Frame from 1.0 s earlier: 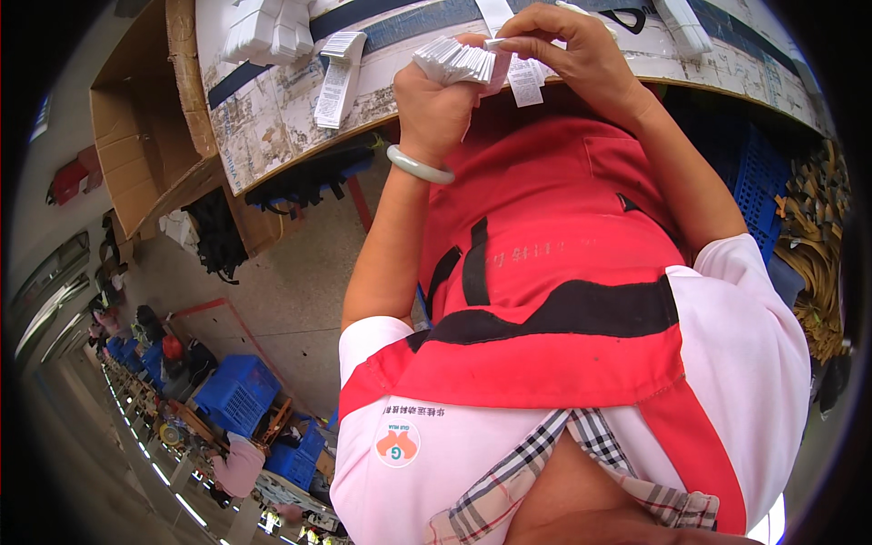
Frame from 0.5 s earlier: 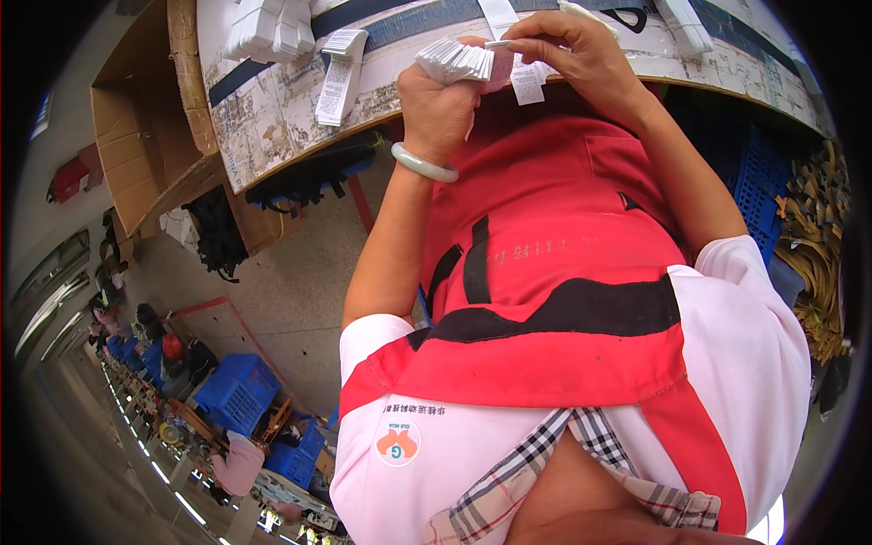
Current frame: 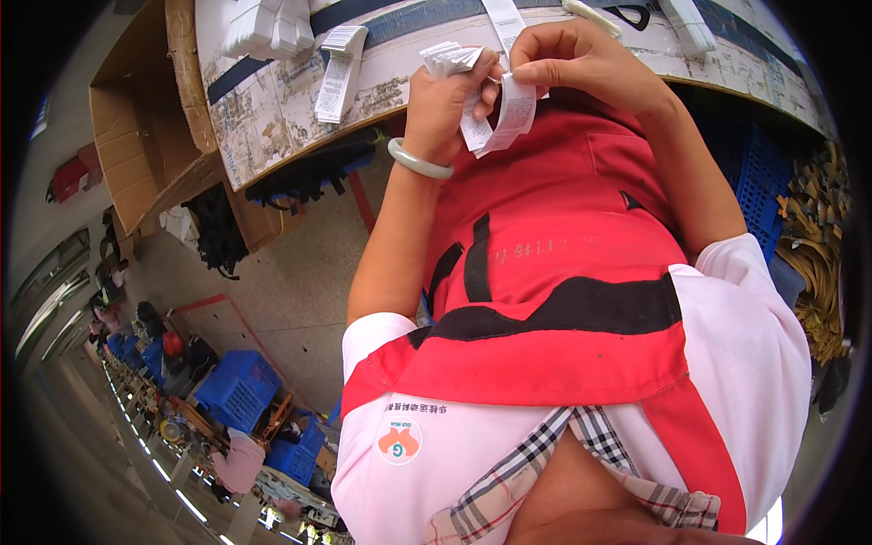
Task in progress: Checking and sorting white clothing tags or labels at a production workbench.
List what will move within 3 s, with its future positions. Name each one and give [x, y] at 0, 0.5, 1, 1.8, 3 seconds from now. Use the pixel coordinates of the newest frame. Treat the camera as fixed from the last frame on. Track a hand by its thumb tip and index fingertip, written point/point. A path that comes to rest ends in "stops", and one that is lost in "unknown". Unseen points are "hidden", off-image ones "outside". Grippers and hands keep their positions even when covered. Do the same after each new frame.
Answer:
bundle of white labels: [451, 61] [465, 68] [472, 53] [464, 61] [470, 60]
white printed label: [515, 109] [526, 58] hidden hidden hidden
left hand: [488, 57]/[496, 56] [502, 69]/[504, 61] [486, 57]/[487, 35] [495, 64]/[497, 50] [496, 74]/[492, 39]
right hand: [517, 70]/[520, 74] [515, 19]/[520, 13] [525, 30]/[532, 23] [522, 55]/[522, 51] [523, 40]/[531, 35]

